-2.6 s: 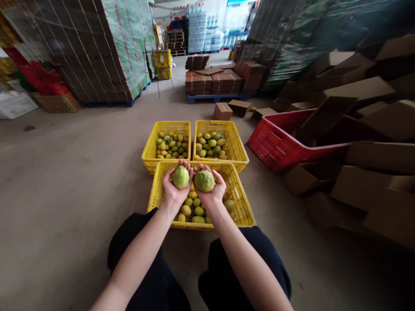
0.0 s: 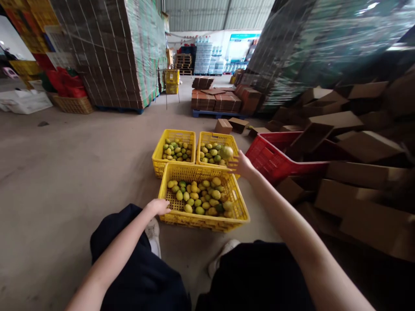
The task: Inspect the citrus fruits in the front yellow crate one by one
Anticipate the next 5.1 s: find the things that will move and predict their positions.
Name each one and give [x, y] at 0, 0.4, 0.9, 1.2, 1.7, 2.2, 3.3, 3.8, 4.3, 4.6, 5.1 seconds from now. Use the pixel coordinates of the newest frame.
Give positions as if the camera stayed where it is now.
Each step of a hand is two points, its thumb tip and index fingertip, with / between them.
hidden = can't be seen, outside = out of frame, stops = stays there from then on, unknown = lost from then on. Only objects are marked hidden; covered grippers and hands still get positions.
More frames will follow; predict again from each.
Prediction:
yellow citrus fruit: hidden hidden hidden hidden hidden hidden [209, 197] [236, 194] [245, 197] [240, 189] [220, 184]
green and pale yellow citrus fruit: hidden hidden hidden hidden hidden [172, 212] [172, 212] [172, 212] [173, 211] [187, 191] [206, 177]
left hand: [170, 211]/[169, 208] [173, 215]/[172, 211] [176, 225]/[175, 221] [179, 225]/[177, 221] [188, 208]/[188, 209] [190, 193]/[192, 187] [207, 188]/[213, 196] [183, 211]/[179, 205] [182, 215]/[180, 207] [191, 195]/[186, 188] [215, 186]/[209, 172]
right hand: [234, 154]/[233, 156] [228, 215]/[227, 213] [227, 222]/[225, 220] [213, 227]/[211, 226] [210, 206]/[210, 206] [216, 229]/[212, 219] [204, 197]/[207, 192] [233, 187]/[229, 190] [250, 187]/[243, 189] [246, 181]/[238, 182] [216, 188]/[220, 175]

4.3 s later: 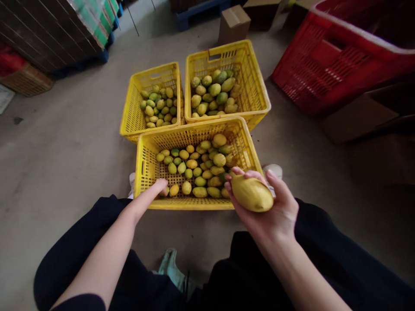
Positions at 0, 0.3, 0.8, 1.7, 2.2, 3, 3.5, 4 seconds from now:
yellow citrus fruit: [252, 194] [240, 178] [195, 177] [194, 193] [192, 188] [198, 181] [196, 179] [203, 186]
green and pale yellow citrus fruit: [165, 191] [169, 172] [153, 180] [163, 194] [164, 191] [173, 189] [162, 177] [149, 178]
left hand: [175, 193]/[171, 185] [171, 179]/[167, 167] [168, 202]/[162, 164] [178, 203]/[167, 184] [167, 182]/[173, 178] [175, 192]/[172, 174] [144, 174]/[159, 170] [143, 163]/[155, 171]
right hand: [266, 168]/[249, 174] [254, 160]/[237, 160] [184, 193]/[197, 154] [196, 193]/[182, 184] [180, 195]/[187, 169] [192, 167]/[197, 171] [198, 161]/[189, 159] [201, 161]/[197, 174]

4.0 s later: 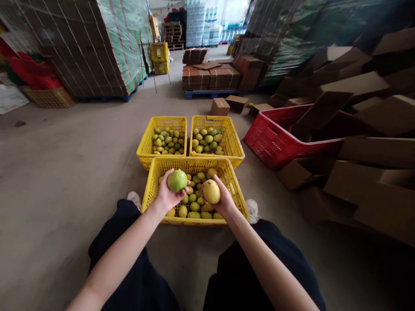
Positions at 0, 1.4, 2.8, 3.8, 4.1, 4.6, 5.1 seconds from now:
yellow citrus fruit: [211, 192] [208, 191] [205, 197] [206, 200] [207, 198] [212, 195] [214, 180]
green and pale yellow citrus fruit: [177, 181] [186, 187] [184, 188] [178, 187] [179, 184] [178, 181] [171, 176]
left hand: [175, 170]/[184, 176] [184, 174]/[189, 177] [179, 180]/[188, 181] [175, 177]/[180, 176] [176, 173]/[180, 176] [175, 171]/[184, 176] [167, 166]/[178, 166]
right hand: [212, 175]/[208, 184] [210, 179]/[208, 183] [206, 190]/[206, 188] [207, 192]/[201, 191] [208, 190]/[207, 189] [215, 187]/[210, 186] [220, 170]/[206, 166]

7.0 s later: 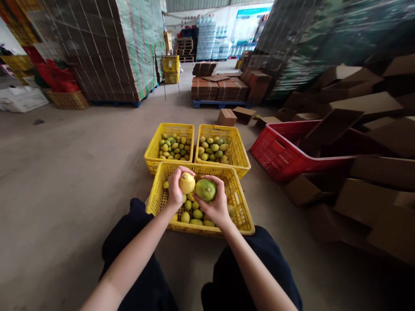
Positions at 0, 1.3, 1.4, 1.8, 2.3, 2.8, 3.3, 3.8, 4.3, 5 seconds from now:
left hand: [179, 169]/[191, 176] [195, 176]/[199, 181] [193, 171]/[196, 177] [184, 171]/[189, 169] [182, 173]/[186, 172] [184, 169]/[190, 165] [179, 177]/[185, 175] [182, 175]/[190, 173] [182, 175]/[190, 174] [178, 172]/[181, 173]
right hand: [196, 195]/[206, 178] [193, 197]/[201, 182] [192, 196]/[201, 181] [204, 182]/[204, 182] [206, 178]/[199, 184] [219, 176]/[210, 177] [212, 181]/[207, 180] [210, 185]/[207, 185] [212, 187]/[208, 186] [213, 184]/[209, 184]

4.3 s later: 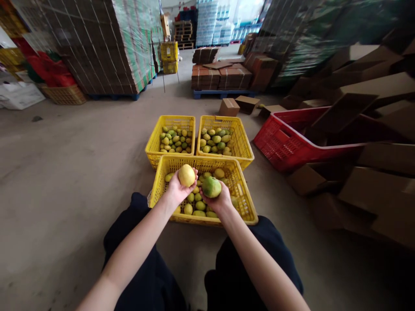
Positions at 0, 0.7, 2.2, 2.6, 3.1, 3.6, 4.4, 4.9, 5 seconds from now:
yellow citrus fruit: [187, 175] [184, 176] [188, 182] [189, 182] [187, 181] [186, 179] [186, 183] [201, 188] [201, 190]
left hand: [184, 168]/[192, 167] [180, 165]/[183, 167] [184, 172]/[188, 174] [185, 175]/[191, 173] [183, 175]/[190, 173] [182, 168]/[188, 172] [184, 171]/[189, 171] [197, 179]/[202, 183] [197, 180]/[202, 184]

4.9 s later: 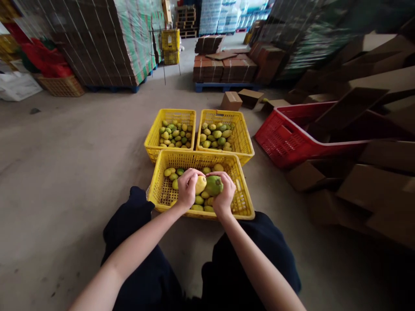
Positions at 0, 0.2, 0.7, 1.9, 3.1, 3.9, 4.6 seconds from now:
yellow citrus fruit: [199, 183] [199, 185] [195, 179] [190, 166] [196, 171] [193, 170] [199, 168]
green and pale yellow citrus fruit: [214, 185] [215, 186] [211, 182] [207, 173] [215, 173] [220, 177] [230, 178]
left hand: [196, 174]/[201, 179] [196, 176]/[200, 180] [191, 167]/[199, 170] [199, 171]/[191, 158] [205, 183]/[202, 163] [188, 159]/[195, 152] [195, 159]/[202, 150]
right hand: [220, 176]/[213, 179] [220, 178]/[212, 179] [214, 174]/[209, 173] [198, 177]/[210, 164] [206, 182]/[216, 162] [229, 165]/[222, 163] [239, 167]/[232, 160]

